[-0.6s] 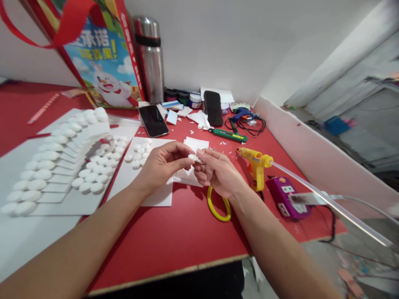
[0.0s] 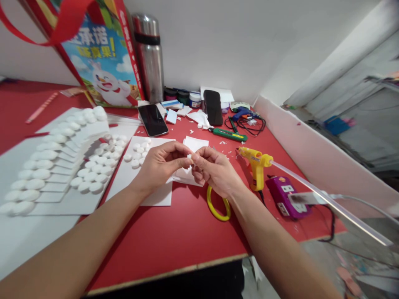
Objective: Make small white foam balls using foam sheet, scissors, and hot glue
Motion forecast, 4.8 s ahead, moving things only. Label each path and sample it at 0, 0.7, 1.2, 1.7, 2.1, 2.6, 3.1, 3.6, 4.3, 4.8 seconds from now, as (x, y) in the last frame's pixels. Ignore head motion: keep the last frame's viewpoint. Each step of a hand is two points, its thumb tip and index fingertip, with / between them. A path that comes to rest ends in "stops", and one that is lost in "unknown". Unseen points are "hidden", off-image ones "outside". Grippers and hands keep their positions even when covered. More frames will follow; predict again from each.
yellow hot glue gun: (257, 162) (257, 162) (257, 162) (257, 162) (257, 162) (257, 162) (257, 162) (254, 161) (226, 173) (224, 173)
right hand: (192, 154)/(199, 161) (192, 153)/(199, 156) (197, 148)/(199, 154) (193, 156)/(193, 160) (192, 156)/(194, 159) (201, 159)/(204, 165) (267, 185)/(273, 202) (242, 165)/(251, 176) (218, 180)/(220, 202) (215, 180)/(220, 203)

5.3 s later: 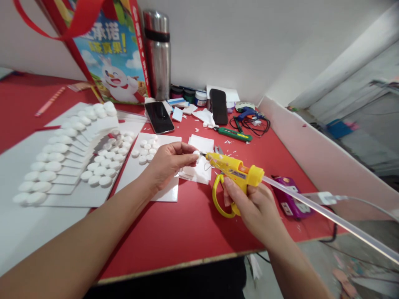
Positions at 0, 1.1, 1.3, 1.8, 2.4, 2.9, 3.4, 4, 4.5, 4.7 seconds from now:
yellow hot glue gun: (237, 172) (238, 173) (238, 173) (238, 173) (239, 172) (242, 172) (272, 158) (263, 162) stops
scissors with yellow and red handles: (221, 196) (221, 196) (221, 196) (221, 196) (221, 196) (221, 196) (221, 196) (221, 196) (228, 181) (229, 178)
right hand: (224, 179)/(229, 204) (225, 180)/(231, 205) (225, 181)/(232, 207) (224, 180)/(232, 205) (225, 180)/(231, 204) (228, 182)/(232, 205) (261, 161)/(261, 168) (259, 178)/(271, 168) (232, 193)/(237, 182) (232, 190)/(234, 182)

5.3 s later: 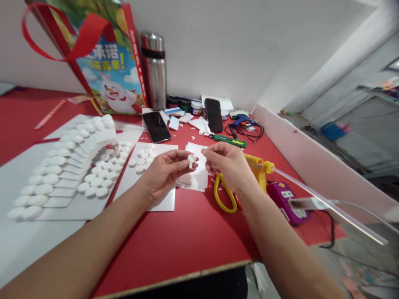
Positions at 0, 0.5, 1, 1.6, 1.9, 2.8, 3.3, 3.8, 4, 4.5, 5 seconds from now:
right hand: (201, 149)/(208, 156) (196, 154)/(198, 157) (194, 153)/(198, 158) (194, 157)/(199, 162) (194, 158)/(199, 164) (194, 158)/(196, 165) (195, 156)/(199, 161) (195, 158)/(197, 164) (195, 159)/(197, 165) (194, 160)/(196, 164) (194, 158)/(198, 161)

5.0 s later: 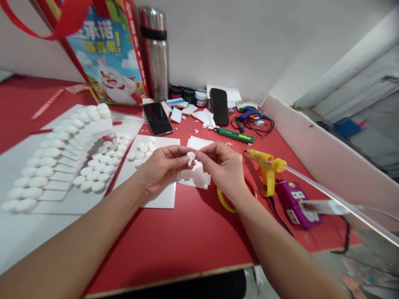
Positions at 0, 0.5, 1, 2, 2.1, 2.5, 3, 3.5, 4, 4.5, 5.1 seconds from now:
small white foam ball: (191, 157) (191, 158) (191, 157) (192, 161) (193, 161) (193, 163) stops
left hand: (195, 159)/(197, 153) (197, 160)/(197, 152) (197, 158)/(192, 155) (198, 166)/(191, 155) (198, 166)/(191, 156) (200, 167)/(192, 158) stops
right hand: (196, 153)/(200, 157) (195, 155)/(199, 159) (201, 148)/(199, 156) (201, 153)/(199, 159) (201, 153)/(200, 161) (200, 155)/(199, 163) stops

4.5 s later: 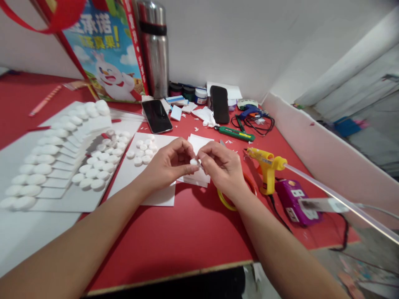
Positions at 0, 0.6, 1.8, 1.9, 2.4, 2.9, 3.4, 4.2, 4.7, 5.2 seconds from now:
left hand: (201, 168)/(191, 157) (202, 167)/(191, 157) (198, 165)/(191, 152) (197, 165)/(191, 153) (198, 165)/(194, 158) (199, 166)/(191, 149) (201, 166)/(193, 146) (199, 171)/(209, 151) (191, 164)/(207, 149) (190, 164)/(206, 148)
right hand: (200, 154)/(199, 163) (200, 154)/(199, 163) (205, 153)/(202, 162) (204, 155)/(200, 163) (204, 154)/(201, 163) (202, 155)/(200, 165) (205, 152)/(199, 156) (205, 146)/(210, 144) (216, 135)/(220, 141) (225, 127)/(224, 154)

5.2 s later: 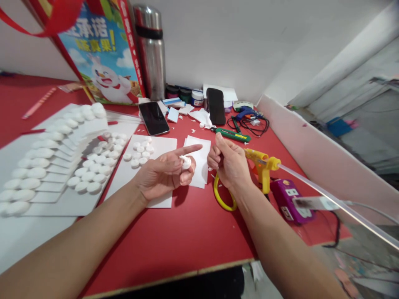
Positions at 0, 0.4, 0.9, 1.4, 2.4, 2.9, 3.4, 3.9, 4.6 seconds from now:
small white foam ball: (186, 163) (184, 160) (185, 160) (185, 161) (185, 160) (185, 159) (185, 160) (186, 161) (182, 154)
left hand: (187, 166)/(202, 149) (185, 162)/(199, 147) (186, 162)/(199, 146) (185, 161)/(199, 146) (185, 160)/(199, 145) (186, 161)/(198, 146) (185, 161)/(198, 145) (187, 163)/(200, 146) (184, 156)/(191, 141)
right hand: (220, 129)/(220, 155) (218, 131)/(215, 148) (211, 138)/(216, 144) (212, 141)/(222, 147) (210, 140)/(212, 136) (227, 148)/(228, 151) (218, 138)/(210, 145) (210, 139)/(217, 147) (231, 129)/(236, 126)

